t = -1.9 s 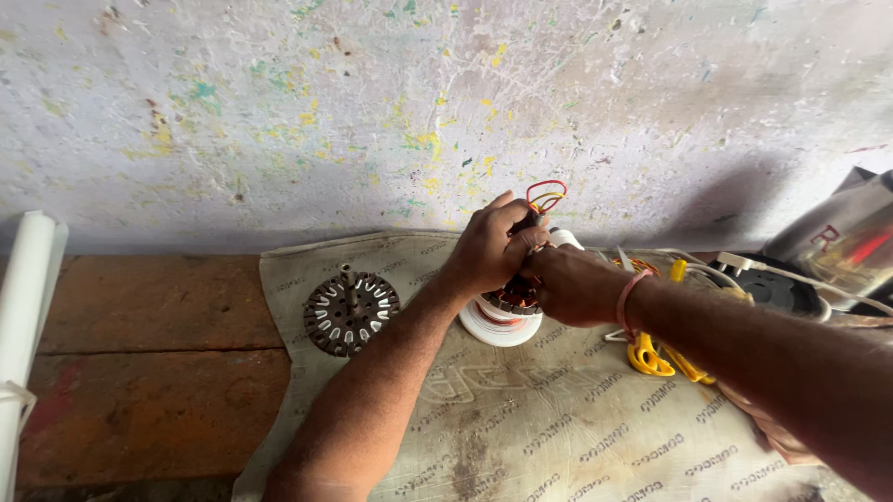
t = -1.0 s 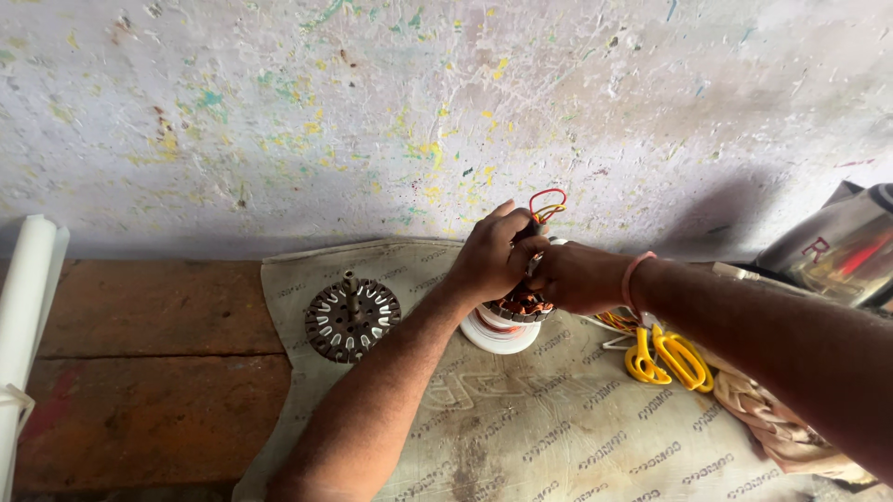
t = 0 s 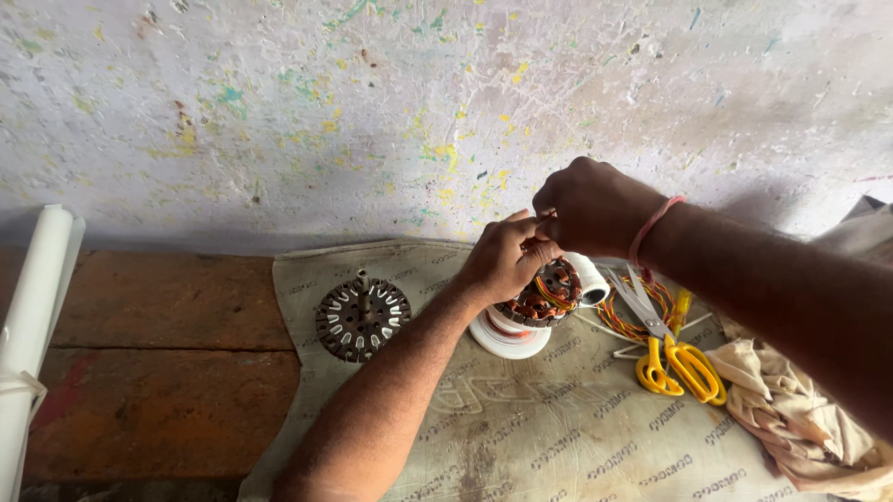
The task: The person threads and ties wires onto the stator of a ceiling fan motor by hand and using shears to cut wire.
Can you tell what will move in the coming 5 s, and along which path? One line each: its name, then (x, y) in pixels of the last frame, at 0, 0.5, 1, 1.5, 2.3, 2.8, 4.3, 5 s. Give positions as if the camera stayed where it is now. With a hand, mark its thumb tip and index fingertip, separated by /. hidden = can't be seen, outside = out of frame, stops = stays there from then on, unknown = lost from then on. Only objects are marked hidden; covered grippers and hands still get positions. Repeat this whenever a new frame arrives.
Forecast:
red and yellow lead wires: (565, 216) (563, 223) (556, 224) (557, 222) (567, 212) (571, 212) (570, 214) (551, 282)
right hand: (552, 229)/(555, 220) (566, 218)/(570, 222) (566, 222)/(559, 218) (569, 216)/(561, 219) (562, 336)/(553, 292) (585, 291)/(559, 290) (572, 314)/(543, 295) (581, 316)/(542, 300)

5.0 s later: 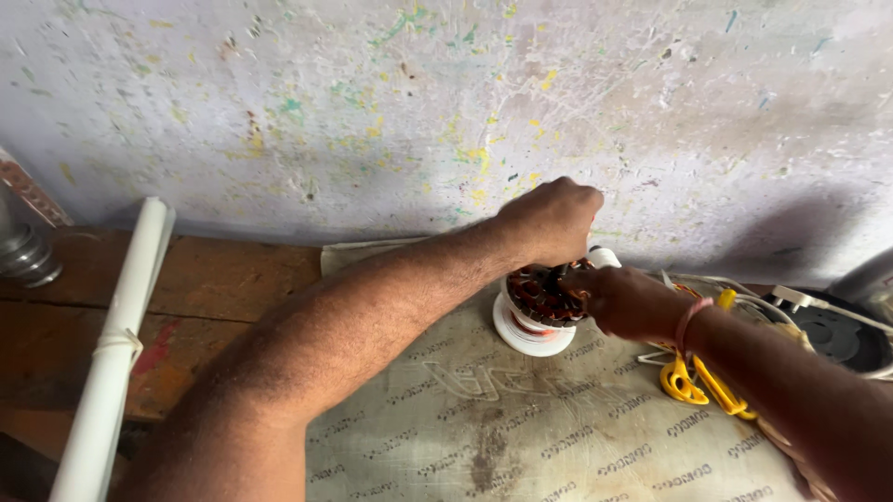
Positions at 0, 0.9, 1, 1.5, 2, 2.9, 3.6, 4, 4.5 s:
red and yellow lead wires: (569, 276) (566, 277) (563, 279) (564, 282) (566, 285) (565, 280) (587, 295) (613, 286) (587, 269)
left hand: (579, 232)/(581, 219) (582, 234)/(580, 222) (578, 229)/(575, 220) (577, 234)/(580, 218) (583, 225)/(590, 211) (572, 225)/(580, 214) (582, 298)/(593, 286) (608, 287)/(607, 279) (583, 270)/(584, 263)
right hand: (599, 310)/(564, 294) (592, 301)/(563, 283) (580, 300)/(562, 288) (581, 300)/(565, 299) (598, 310)/(568, 291) (596, 305)/(566, 293) (634, 311)/(633, 318) (618, 326)/(625, 322) (655, 313)/(640, 325)

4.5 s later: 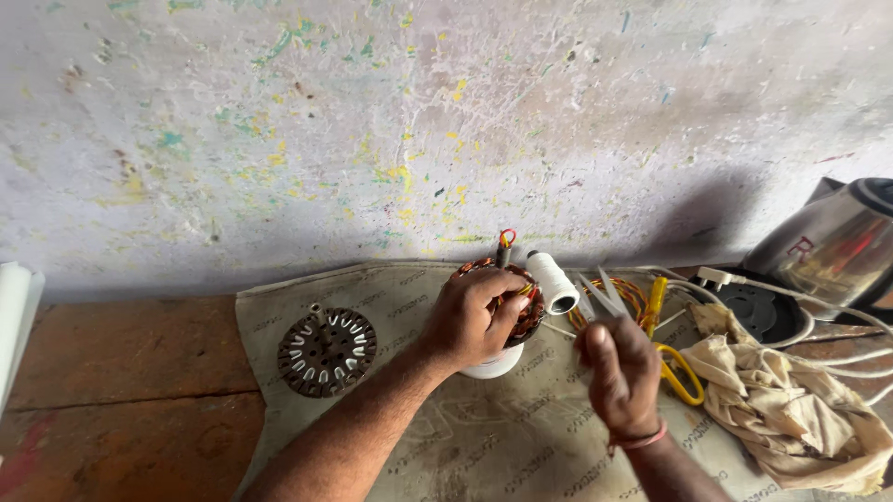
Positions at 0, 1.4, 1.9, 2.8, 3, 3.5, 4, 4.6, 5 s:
red and yellow lead wires: (526, 289) (508, 296) (521, 307) (512, 312) stops
thin white insulation sleeve: hidden hidden hidden (571, 338) (571, 338) (589, 342) (736, 272) (643, 312) (623, 375)
left hand: (521, 294)/(523, 286) (479, 262)/(478, 265) (491, 279)/(493, 285) (602, 461)/(599, 461) (609, 441)/(598, 431) (585, 395)/(571, 392) (586, 398)/(574, 393) (583, 408)/(570, 327) (588, 398)/(594, 389)
right hand: (598, 330)/(584, 342) (540, 294)/(551, 269) (538, 297)/(547, 273) (606, 374)/(621, 352) (625, 373)/(626, 345) (596, 371)/(592, 357) (779, 239)/(787, 221) (683, 361)/(671, 341) (661, 373)/(659, 369)

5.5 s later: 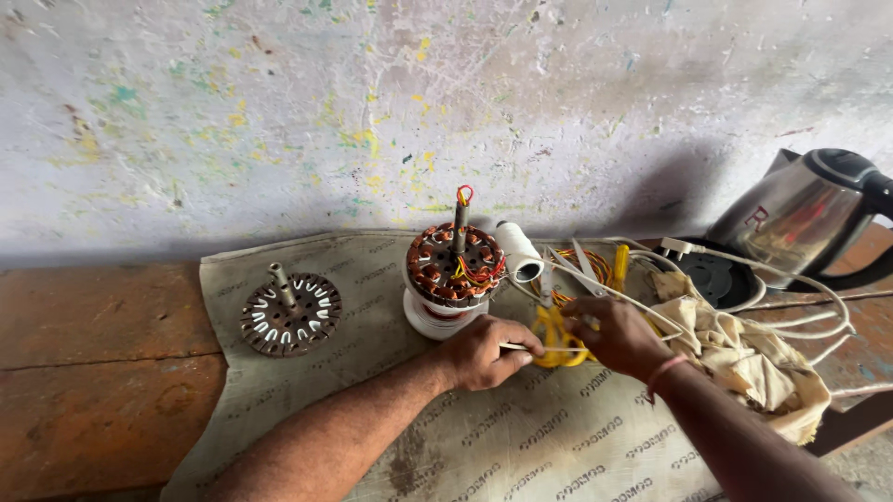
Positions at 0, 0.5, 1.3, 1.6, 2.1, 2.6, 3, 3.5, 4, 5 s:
large yellow-handled shears: (600, 293) (600, 293) (619, 341) (610, 423) (588, 346) (587, 332) (584, 329) (582, 329) (621, 309) (606, 324)
thin white insulation sleeve: (614, 293) (596, 276) (608, 265) (602, 260) (624, 231) (617, 230) (619, 234) (614, 222) (596, 216) (604, 209)
left hand: (525, 358)/(536, 351) (525, 330)/(540, 304) (518, 324)/(531, 292) (508, 300)/(515, 283) (555, 238)/(562, 234) (569, 226)/(566, 216) (564, 227)/(564, 218) (559, 223)/(559, 217) (554, 227)/(555, 223) (578, 246)/(570, 229)
right hand: (569, 324)/(565, 309) (662, 316)/(680, 305) (620, 352)/(630, 337) (634, 466)/(622, 413) (617, 398)/(588, 345) (602, 366)/(581, 330) (598, 361)/(578, 325) (600, 366)/(575, 334) (657, 341)/(604, 324) (631, 357)/(601, 328)

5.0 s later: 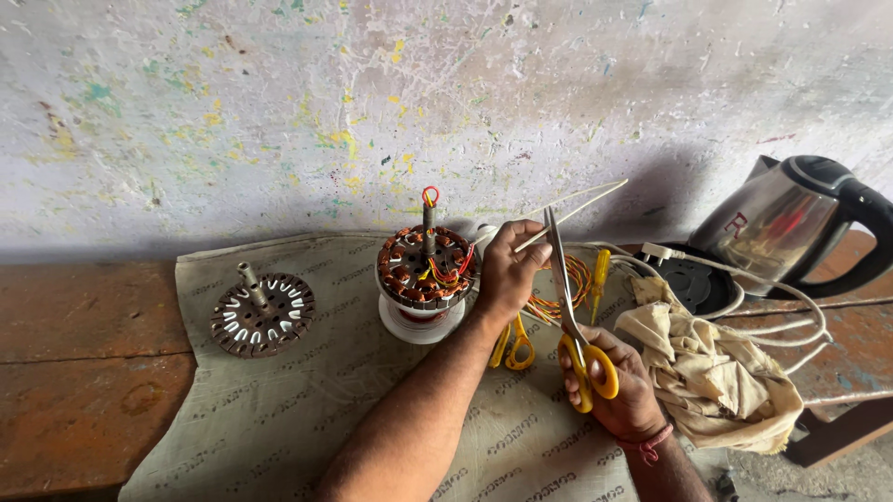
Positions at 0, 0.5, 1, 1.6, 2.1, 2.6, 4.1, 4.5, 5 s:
thin white insulation sleeve: (575, 211) (584, 222) (579, 210) (580, 223) (581, 222) (582, 237) (542, 218) (547, 211) (546, 233)
left hand: (549, 249)/(542, 232) (530, 232)/(529, 224) (526, 231)/(526, 227) (528, 238)/(530, 237) (550, 266)/(538, 248) (526, 237)/(524, 232) (520, 234)/(522, 233) (517, 233)/(518, 228) (520, 237)/(523, 236)
right hand: (597, 361)/(571, 332) (592, 368)/(562, 335) (590, 368)/(559, 341) (603, 350)/(570, 332) (599, 345)/(574, 324) (602, 358)/(564, 333) (624, 338)/(571, 330) (604, 344)/(566, 327) (594, 348)/(570, 340)

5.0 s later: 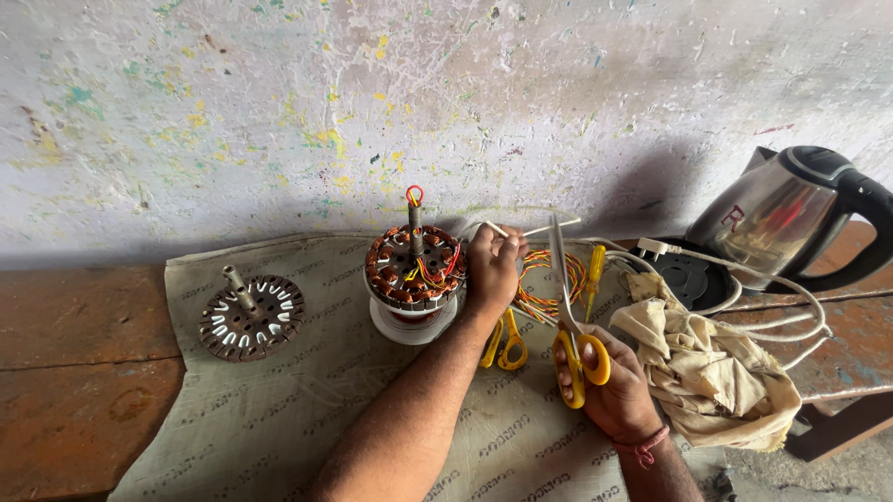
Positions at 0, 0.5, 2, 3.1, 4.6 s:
large yellow-handled shears: (568, 321) (572, 323) (559, 333) (588, 307) (536, 295)
thin white insulation sleeve: (540, 229) (546, 219) (518, 226) (523, 238) hidden
left hand: (514, 233)/(517, 232) (537, 265)/(523, 246) (519, 231)/(520, 223) (523, 249)/(522, 247) (390, 180)/(388, 172)
right hand: (587, 346)/(563, 338) (600, 353)/(571, 327) (598, 361)/(556, 335) (603, 343)/(577, 318) (531, 314)/(538, 313)

